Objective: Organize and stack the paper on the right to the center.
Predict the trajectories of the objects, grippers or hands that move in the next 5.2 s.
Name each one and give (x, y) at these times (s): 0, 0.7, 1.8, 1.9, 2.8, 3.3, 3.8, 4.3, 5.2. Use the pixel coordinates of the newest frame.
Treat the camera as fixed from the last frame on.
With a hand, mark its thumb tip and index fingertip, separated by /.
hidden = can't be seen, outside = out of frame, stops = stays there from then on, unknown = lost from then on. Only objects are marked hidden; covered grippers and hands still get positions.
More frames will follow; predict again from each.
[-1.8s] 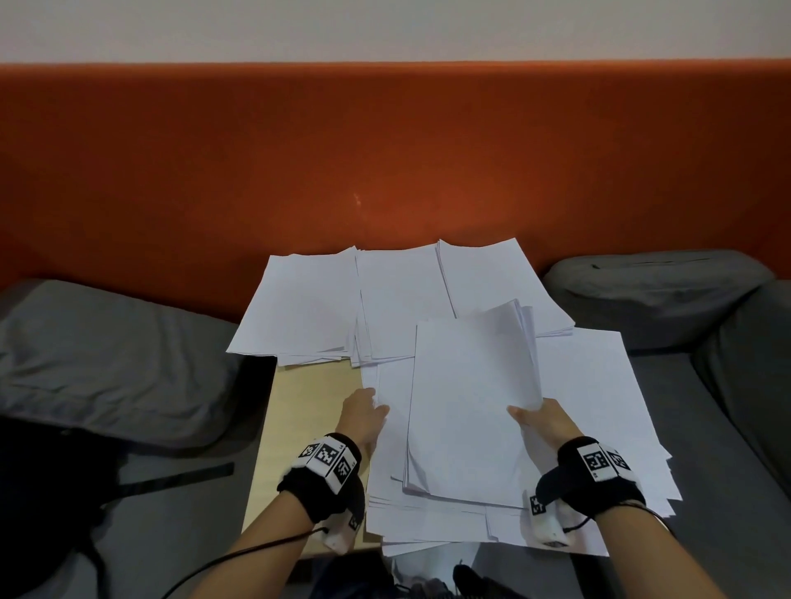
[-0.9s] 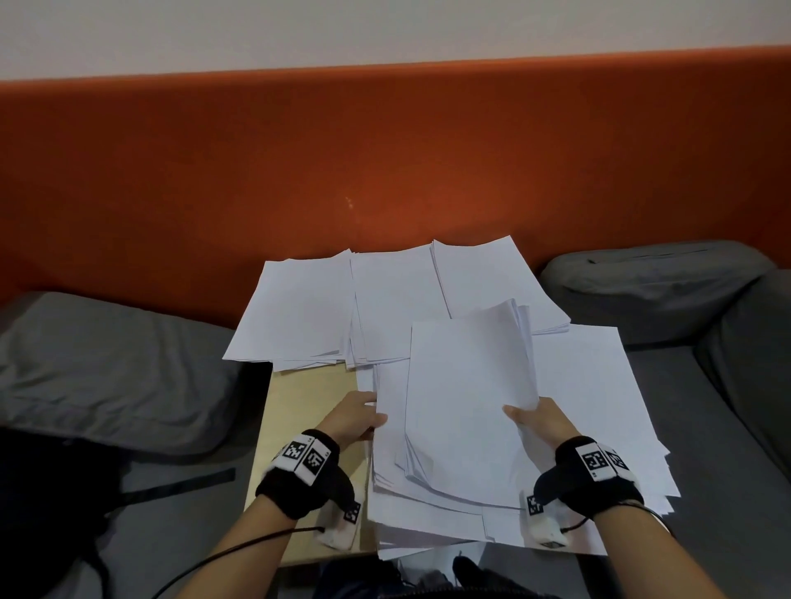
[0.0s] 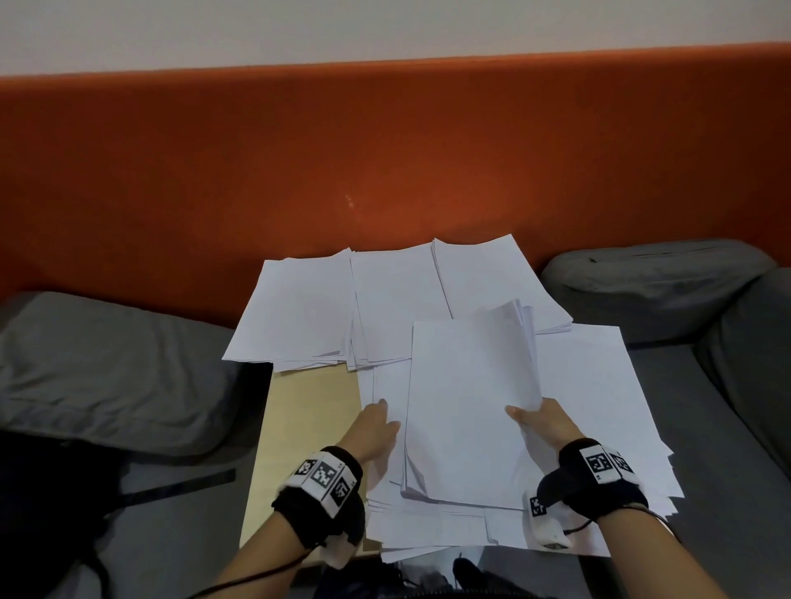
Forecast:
stack of white paper: (473, 409) (472, 408) (473, 406) (473, 406) (468, 413) (441, 390) (418, 314) (481, 380) (477, 440)
loose white paper sheets: (414, 466) (415, 463) (424, 466) (424, 466) (423, 455) (431, 510) (431, 510) (431, 510) (398, 475)
left hand: (394, 416)/(380, 406) (382, 440)/(377, 425) (368, 459)/(366, 454) (369, 459)/(365, 449) (393, 395)/(408, 418) (405, 377)/(410, 380) (354, 310)/(332, 293) (372, 372)/(377, 362) (387, 443)/(375, 406)
right hand: (507, 409)/(514, 414) (508, 409)/(513, 413) (506, 409)/(512, 412) (507, 409)/(512, 412) (499, 412)/(505, 414) (460, 397)/(459, 399) (468, 318)/(479, 288) (514, 332)/(519, 336) (514, 399)/(522, 408)

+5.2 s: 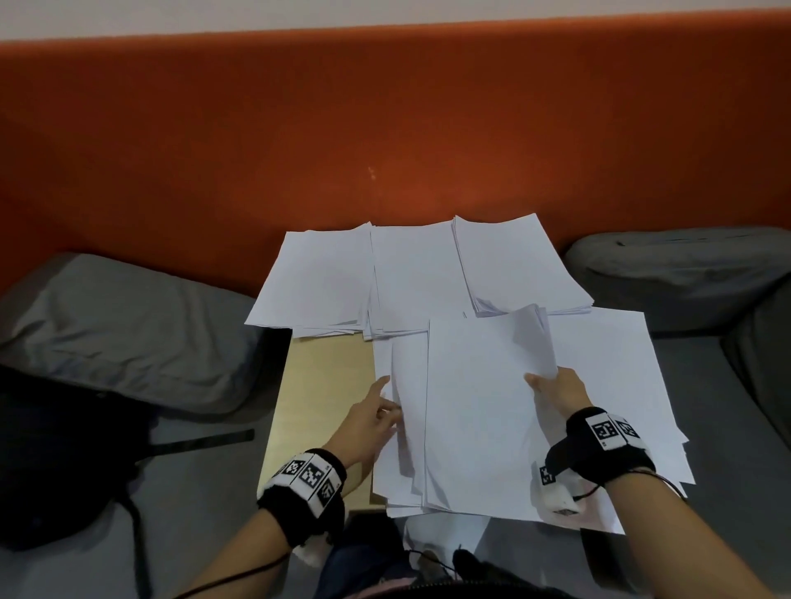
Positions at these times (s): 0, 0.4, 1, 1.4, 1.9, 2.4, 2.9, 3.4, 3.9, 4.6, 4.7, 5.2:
stack of white paper: (487, 414) (489, 404) (447, 385) (438, 292) (433, 270) (444, 290) (481, 287) (482, 388) stops
loose white paper sheets: (408, 430) (409, 420) (420, 432) (433, 446) (433, 446) (433, 446) (433, 446) (433, 446) (423, 412) (410, 416) (408, 419) (399, 429)
left hand: (399, 409)/(389, 373) (408, 392)/(408, 399) (418, 346)/(430, 339) (377, 284)/(389, 288) (372, 269)/(378, 256) (389, 241)/(396, 236) (392, 347)/(396, 340) (382, 392)/(374, 381) (399, 381)/(392, 387) (400, 382)/(383, 383) (394, 387)/(382, 387) (400, 379)/(394, 383)
right hand: (527, 376)/(535, 385) (530, 369)/(529, 371) (482, 334)/(490, 344) (492, 274)/(477, 257) (480, 259)/(481, 249) (488, 258)/(493, 250) (519, 299)/(522, 299) (520, 385)/(530, 383) stops

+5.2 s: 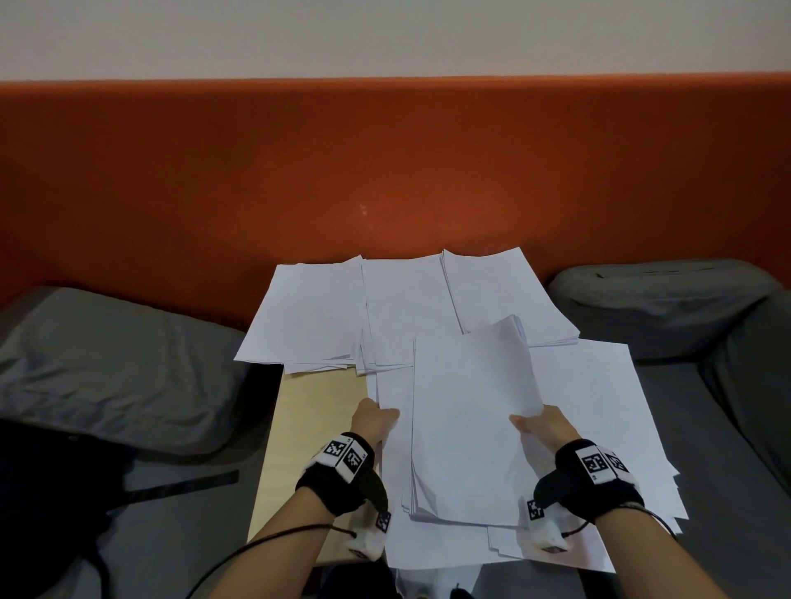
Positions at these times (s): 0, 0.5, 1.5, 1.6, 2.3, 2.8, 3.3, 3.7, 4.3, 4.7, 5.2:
stack of white paper: (473, 425) (473, 425) (459, 435) (446, 436) (434, 243) (419, 341) (418, 332) (430, 326) (468, 428) stops
loose white paper sheets: (408, 475) (411, 469) (409, 447) (433, 480) (433, 480) (433, 480) (433, 480) (433, 480) (433, 480) (415, 454) (414, 456)
left hand: (395, 415)/(389, 419) (397, 405)/(390, 412) (407, 383)/(409, 399) (412, 401)/(407, 403) (356, 266)/(350, 251) (362, 312)/(359, 304) (360, 306)/(358, 293) (371, 390)/(369, 373) (377, 403)/(385, 401) (387, 409)/(381, 412) (386, 406)/(390, 418)
right hand: (514, 420)/(523, 419) (511, 420)/(521, 421) (494, 423)/(501, 423) (481, 425)/(487, 425) (478, 285)/(488, 267) (458, 342)/(459, 338) (464, 310)/(465, 311) (472, 327)/(470, 326) (511, 410)/(515, 416) stops

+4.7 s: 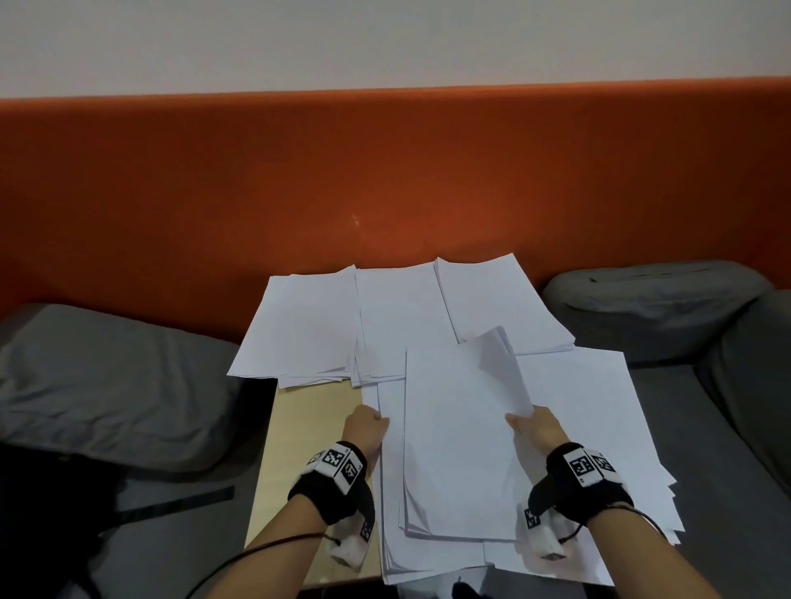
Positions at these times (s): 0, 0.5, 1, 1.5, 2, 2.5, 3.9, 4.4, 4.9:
stack of white paper: (465, 438) (465, 439) (464, 439) (460, 426) (422, 364) (420, 355) (472, 395) (465, 420) (467, 420)
loose white paper sheets: (404, 482) (406, 479) (408, 478) (403, 455) (437, 529) (437, 529) (437, 529) (437, 529) (427, 486)
left hand: (382, 422)/(376, 426) (382, 418)/(386, 431) (385, 415)/(385, 413) (375, 384)/(384, 397) (373, 351)/(384, 333) (368, 328)/(367, 323) (354, 423)/(364, 414) (375, 423)/(368, 416) (382, 430)/(364, 433)
right hand: (507, 418)/(511, 422) (508, 419)/(512, 426) (508, 418)/(513, 426) (501, 405)/(503, 410) (459, 359)/(462, 347) (456, 329)/(458, 315) (517, 398)/(518, 403) (512, 421)/(514, 426) (511, 419)/(516, 426)

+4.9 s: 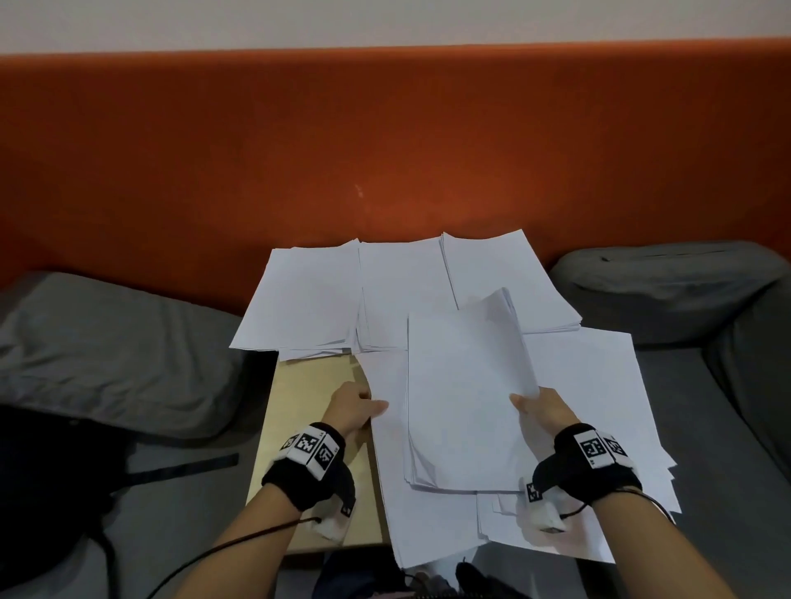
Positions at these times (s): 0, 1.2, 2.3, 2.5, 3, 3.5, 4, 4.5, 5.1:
stack of white paper: (467, 398) (421, 407) (395, 296) (379, 308) (382, 318) (412, 306) (398, 358) (357, 388) (379, 356)
loose white paper sheets: (414, 469) (324, 454) hidden hidden hidden hidden hidden hidden hidden
single white paper sheet: hidden hidden (341, 427) (341, 427) (341, 427) (341, 427) (315, 395) (280, 367) hidden
left hand: (382, 405)/(363, 407) (332, 388)/(319, 355) (325, 296)/(329, 280) (305, 284)/(287, 255) (313, 300)/(301, 291) (333, 381)/(335, 380) (300, 373)/(282, 369) (309, 367)/(287, 366) (337, 335)/(341, 320)
right hand: (512, 398)/(516, 405) (467, 400)/(471, 401) (437, 312)/(436, 305) (437, 303)/(437, 294) (429, 311)/(429, 310) (455, 306)/(456, 302) (440, 332)/(442, 334) (384, 358)/(406, 345) (407, 327)/(432, 327)

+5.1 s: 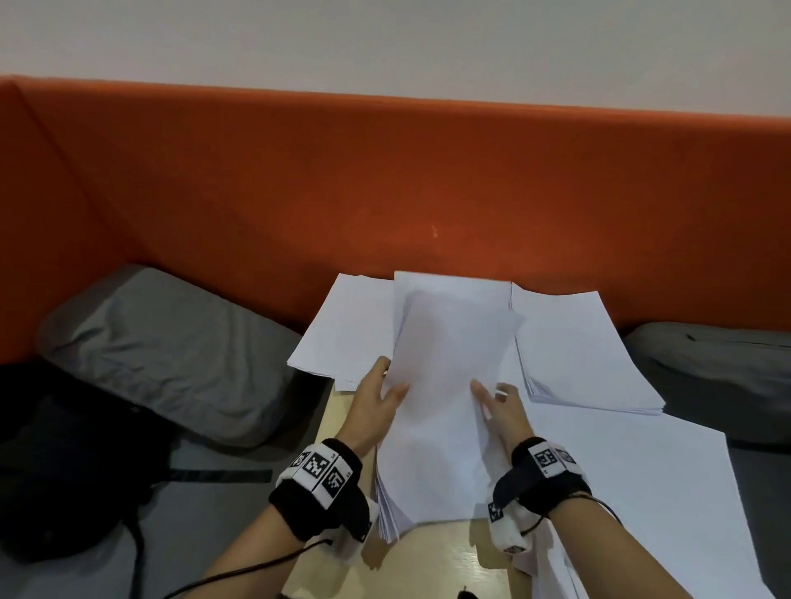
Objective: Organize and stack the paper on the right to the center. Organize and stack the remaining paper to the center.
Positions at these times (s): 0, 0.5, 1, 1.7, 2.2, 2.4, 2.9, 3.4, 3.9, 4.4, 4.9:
stack of white paper: (439, 408) (476, 326) (470, 360) (454, 366) (487, 295) (527, 278) (610, 277) (582, 342) (586, 343) (583, 349) (583, 349)
fanned pile of white paper: (637, 509) (637, 509) (637, 509) (637, 509) (637, 509) (637, 509) (637, 509) (637, 509) (637, 509) (620, 522) (613, 521)
left hand: (404, 380)/(410, 366) (402, 325)/(399, 311) (389, 281)/(387, 289) (391, 336)/(392, 327) (414, 356)/(421, 350) (444, 320)/(450, 327) (533, 356)/(541, 347) (537, 390)/(539, 393) (539, 379)/(526, 364) (544, 456)/(520, 423) (532, 474)/(524, 449)
right hand: (471, 380)/(493, 383) (528, 335)/(528, 336) (551, 305)/(538, 313) (497, 357)/(496, 354) (534, 355)/(532, 344) (562, 369)/(559, 354) (657, 361)/(654, 355) (640, 403)/(648, 406) (670, 408)/(683, 413) (684, 500)/(696, 512) (673, 519)/(688, 529)

